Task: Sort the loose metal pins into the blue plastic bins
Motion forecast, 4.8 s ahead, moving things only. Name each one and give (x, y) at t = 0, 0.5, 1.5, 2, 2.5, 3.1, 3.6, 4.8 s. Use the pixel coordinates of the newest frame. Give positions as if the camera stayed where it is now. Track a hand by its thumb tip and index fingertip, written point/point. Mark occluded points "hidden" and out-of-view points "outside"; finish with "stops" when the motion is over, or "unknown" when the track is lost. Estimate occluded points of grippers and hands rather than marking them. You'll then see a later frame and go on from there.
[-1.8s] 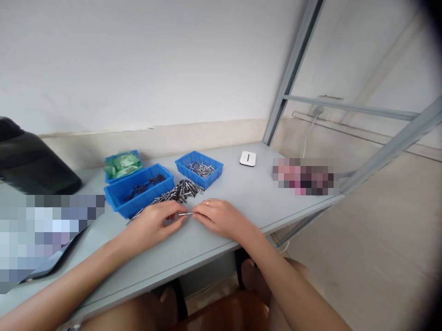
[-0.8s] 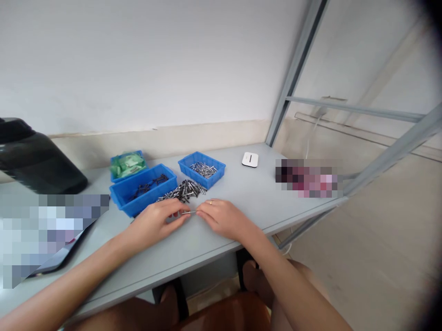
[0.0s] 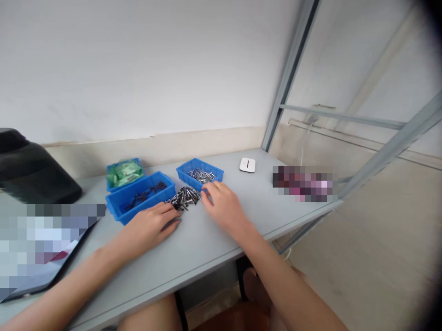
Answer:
left hand: (178, 221)/(181, 219) (177, 217)/(181, 213) (181, 219)/(185, 220) (174, 211)/(178, 208) (175, 214)/(180, 211) (183, 222)/(186, 220) (183, 220)/(186, 215) (184, 220)/(185, 219)
right hand: (203, 191)/(202, 190) (201, 210)/(200, 211) (191, 219)/(190, 217) (175, 245)/(175, 238) (186, 221)/(187, 218) (190, 220)/(188, 221) (194, 213)/(189, 215) (190, 221)/(190, 225)

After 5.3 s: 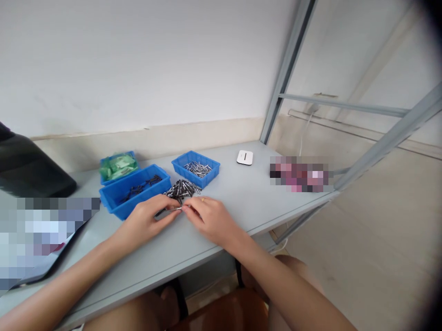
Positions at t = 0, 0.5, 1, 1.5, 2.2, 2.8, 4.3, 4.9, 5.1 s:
right hand: (186, 208)/(183, 210) (186, 212)/(188, 217) (187, 209)/(182, 207) (184, 214)/(186, 219) (185, 212)/(184, 212) (186, 209)/(182, 205) (185, 206)/(181, 196) (183, 213)/(183, 216) (185, 211)/(180, 203)

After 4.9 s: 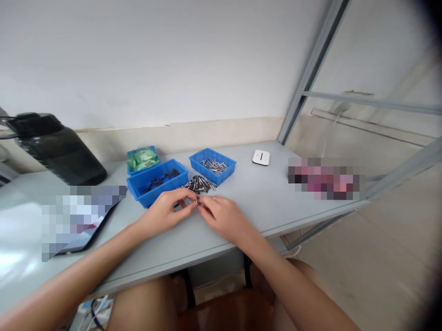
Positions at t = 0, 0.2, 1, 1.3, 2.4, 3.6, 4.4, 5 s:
right hand: (200, 208)/(199, 210) (202, 206)/(197, 197) (200, 209)/(200, 212) (200, 208)/(197, 203) (200, 208)/(198, 202) (207, 200)/(201, 194) (203, 206)/(199, 206) (208, 202)/(202, 195)

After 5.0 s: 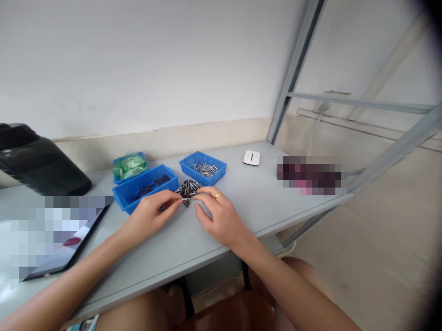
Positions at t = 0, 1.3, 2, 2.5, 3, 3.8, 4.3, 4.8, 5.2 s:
black-tipped metal pin: hidden hidden hidden hidden hidden hidden hidden (174, 211) (182, 204)
left hand: (181, 203)/(183, 203) (179, 206)/(184, 205) (180, 205)/(184, 201) (149, 283)/(182, 248) (177, 208)/(180, 202) (174, 205)/(176, 204) (175, 205)/(177, 206) (176, 205)/(183, 203) (180, 200)/(180, 196)
right hand: (198, 206)/(192, 200) (200, 205)/(194, 202) (200, 197)/(195, 199) (191, 206)/(189, 203) (193, 212)/(194, 211) (193, 213)/(194, 211) (194, 212)/(194, 211) (193, 213)/(192, 212) (181, 222)/(185, 214)

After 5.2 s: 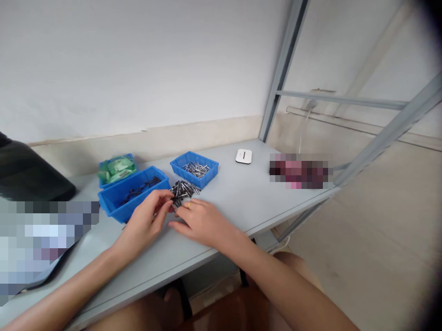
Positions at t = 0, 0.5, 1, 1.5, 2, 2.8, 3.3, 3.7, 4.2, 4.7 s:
black-tipped metal pin: (173, 206) (177, 205) (178, 207) (178, 207) (169, 214) (175, 209) (175, 212) (175, 213) (175, 214) (177, 210)
left hand: (171, 203)/(172, 198) (176, 208)/(177, 199) (175, 209)/(177, 208) (176, 209)/(176, 209) (174, 216)/(178, 216) (176, 210)/(177, 211) (176, 211)/(177, 215) (176, 216)/(172, 220) (175, 218)/(174, 221) (175, 213)/(177, 215)
right hand: (172, 224)/(177, 216) (181, 210)/(184, 213) (182, 210)/(182, 211) (181, 211)/(179, 210) (183, 218)/(169, 214) (182, 212)/(177, 212) (179, 213)/(179, 216) (182, 218)/(167, 211) (180, 214)/(172, 214) (181, 210)/(179, 211)

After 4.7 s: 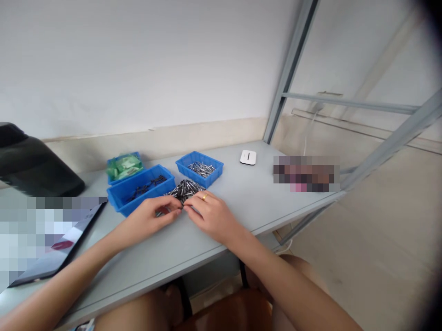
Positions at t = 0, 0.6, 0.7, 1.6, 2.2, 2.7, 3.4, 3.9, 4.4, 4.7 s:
left hand: (181, 211)/(182, 213) (181, 209)/(182, 209) (182, 210)/(182, 210) (181, 209)/(181, 212) (180, 214)/(180, 215) (180, 213)/(177, 221) (180, 211)/(175, 218) (181, 217)/(177, 222) (180, 214)/(178, 219) (181, 212)/(178, 212)
right hand: (187, 208)/(184, 209) (186, 210)/(186, 212) (185, 212)/(186, 215) (187, 211)/(179, 208) (185, 213)/(182, 213) (186, 216)/(181, 216) (187, 215)/(182, 216) (190, 212)/(175, 204) (188, 210)/(182, 208) (190, 207)/(185, 207)

